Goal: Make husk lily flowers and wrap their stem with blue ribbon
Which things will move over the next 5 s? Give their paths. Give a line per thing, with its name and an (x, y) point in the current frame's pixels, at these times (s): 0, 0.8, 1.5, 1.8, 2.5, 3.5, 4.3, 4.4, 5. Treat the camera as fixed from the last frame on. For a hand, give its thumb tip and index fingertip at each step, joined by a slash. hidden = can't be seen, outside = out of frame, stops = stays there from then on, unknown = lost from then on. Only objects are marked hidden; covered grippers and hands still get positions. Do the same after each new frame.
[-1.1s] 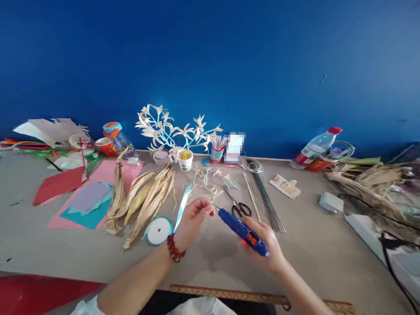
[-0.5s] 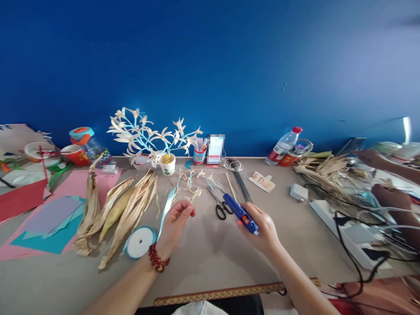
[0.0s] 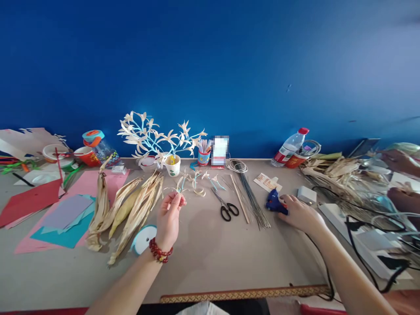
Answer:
husk lily flower on wire stem: (178, 192) (186, 194) (196, 201) (198, 203) (200, 207) (200, 206) (202, 210) stops
small corn husk petal: hidden (210, 197) (206, 204) (207, 205) (204, 205) (207, 205) stops
left hand: (179, 196)/(180, 199) (187, 201)/(188, 203) (197, 207)/(198, 212) (198, 209)/(199, 214) (200, 211)/(200, 215) (200, 211)/(200, 214) (203, 215)/(204, 218) stops
right hand: (280, 211)/(280, 201) (215, 201)/(209, 200) (209, 206)/(212, 203) (208, 204)/(211, 206) (207, 203)/(205, 205) (210, 206)/(212, 204) (206, 214)/(207, 215) stops

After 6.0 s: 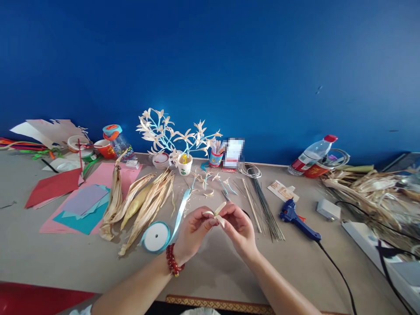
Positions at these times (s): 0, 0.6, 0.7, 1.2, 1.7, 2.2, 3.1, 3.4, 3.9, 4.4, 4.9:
blue hot glue gun: (293, 216) (293, 216) (293, 216) (293, 216) (293, 216) (291, 214) (310, 217) (243, 236) (235, 235) stops
husk lily flower on wire stem: (215, 214) (210, 207) (210, 207) (211, 209) (208, 206) (205, 201) stops
small corn husk petal: (220, 207) (209, 199) (209, 199) hidden hidden hidden hidden hidden hidden hidden hidden
left hand: (215, 218)/(215, 223) (208, 213)/(207, 216) (209, 213)/(208, 217) (210, 216)/(211, 220) (207, 211)/(207, 214) stops
right hand: (221, 220)/(221, 219) (211, 219)/(212, 223) (212, 219)/(213, 223) (213, 221)/(213, 223) (211, 218)/(210, 219) (304, 232)/(298, 216) (294, 223)/(290, 223) (238, 244)/(234, 234) (231, 239)/(231, 236) (231, 237)/(235, 239) (231, 238)/(234, 238)

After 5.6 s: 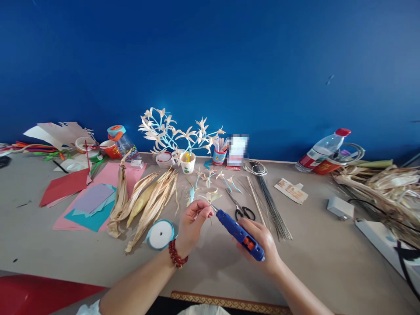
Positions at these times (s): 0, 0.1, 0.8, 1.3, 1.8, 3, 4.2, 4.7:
blue hot glue gun: (239, 234) (240, 233) (303, 207) (305, 212) stops
husk lily flower on wire stem: (209, 201) (210, 201) (196, 188) (191, 186) (201, 193) (215, 208) stops
small corn husk petal: hidden hidden hidden (222, 194) (227, 217) (220, 207) (221, 208) (224, 203)
left hand: (210, 206)/(210, 211) (210, 206)/(210, 210) (197, 197)/(199, 201) (193, 195)/(194, 197) (202, 200)/(203, 204) (216, 211)/(216, 215) stops
right hand: (235, 236)/(240, 238) (236, 235)/(241, 237) (305, 214)/(308, 209) (227, 198)/(221, 194) (230, 215)/(227, 216) (223, 207)/(222, 205) (224, 208)/(220, 204) (222, 211)/(227, 193)

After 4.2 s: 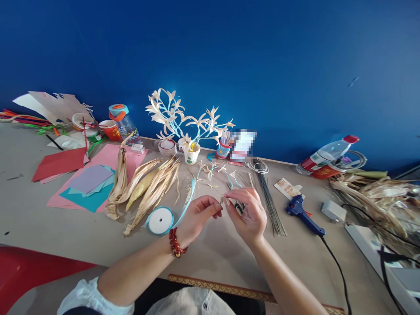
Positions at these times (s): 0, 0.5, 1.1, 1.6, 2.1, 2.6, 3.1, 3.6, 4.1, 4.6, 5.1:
husk lily flower on wire stem: (220, 201) (222, 201) (223, 202) (224, 201) (226, 202) (225, 212) (226, 213) (226, 212) (226, 214) (226, 219) (203, 185)
small corn husk petal: (227, 200) (230, 196) (231, 198) (231, 198) (232, 200) (235, 213) (236, 214) (235, 212) (236, 214) (236, 221) hidden
left hand: (221, 205)/(220, 210) (220, 205)/(220, 210) (221, 207)/(220, 212) (222, 207)/(220, 211) (222, 208)/(221, 213) (221, 211)/(223, 218) (222, 214)/(225, 216) (221, 214)/(224, 216) (221, 215)/(225, 217) (223, 217)/(229, 218) (202, 193)/(201, 194)
right hand: (229, 201)/(227, 197) (227, 204)/(234, 186) (227, 205)/(233, 189) (226, 205)/(231, 190) (229, 206)/(232, 190) (229, 218)/(227, 210) (231, 219)/(227, 212) (229, 218)/(227, 211) (230, 218)/(226, 213) (232, 225)/(227, 219) (246, 191)/(243, 192)

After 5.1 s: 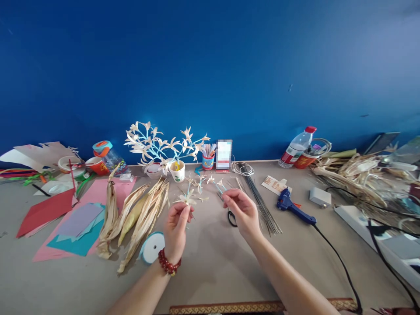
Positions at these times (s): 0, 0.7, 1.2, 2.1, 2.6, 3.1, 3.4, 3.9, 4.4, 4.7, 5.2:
blue hot glue gun: (290, 205) (290, 205) (290, 205) (288, 204) (299, 194) (320, 189) (263, 234) (224, 237) stops
husk lily flower on wire stem: (188, 200) (183, 196) (200, 207) (202, 205) (202, 202) (201, 203) stops
small corn husk petal: hidden (208, 194) (208, 213) hidden hidden hidden hidden hidden hidden hidden hidden
left hand: (188, 209)/(188, 210) (183, 204)/(184, 206) (198, 216)/(198, 219) (201, 213)/(200, 212) (200, 212)/(200, 212) stops
right hand: (225, 198)/(224, 200) (210, 198)/(206, 197) (211, 211)/(216, 217) (299, 218)/(294, 204) (301, 204)/(295, 200) (306, 192)/(305, 195) (257, 238)/(253, 232) (225, 242)/(223, 237) (223, 240)/(223, 238) (224, 240)/(225, 239) (223, 239)/(227, 241)

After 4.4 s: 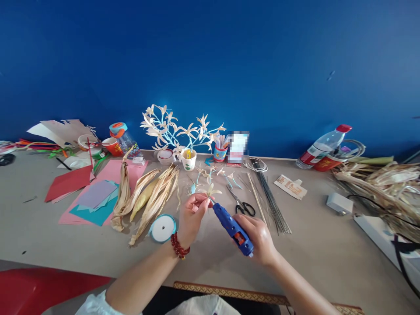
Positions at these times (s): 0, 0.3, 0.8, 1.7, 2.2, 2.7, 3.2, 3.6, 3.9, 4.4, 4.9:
blue hot glue gun: (233, 228) (232, 228) (231, 228) (231, 229) (233, 229) (262, 206) (302, 204) (304, 207) stops
small corn husk petal: hidden hidden hidden hidden hidden hidden hidden (217, 206) (220, 204) (235, 200) (225, 199)
left hand: (209, 199)/(208, 201) (209, 199)/(209, 201) (209, 199)/(209, 201) (209, 200)/(208, 201) (209, 200)/(209, 202) (207, 200)/(208, 201) (210, 202)/(209, 203) (212, 205)/(209, 207) (213, 205)/(211, 207) (213, 202)/(213, 206) (215, 203)/(215, 207)
right hand: (233, 232)/(232, 229) (233, 232)/(234, 231) (232, 230)/(236, 233) (232, 230)/(235, 234) (234, 232)/(236, 234) (267, 216)/(266, 210) (298, 210)/(300, 202) (219, 216)/(217, 211) (221, 211)/(220, 209) (235, 199)/(236, 199) (229, 201)/(230, 203)

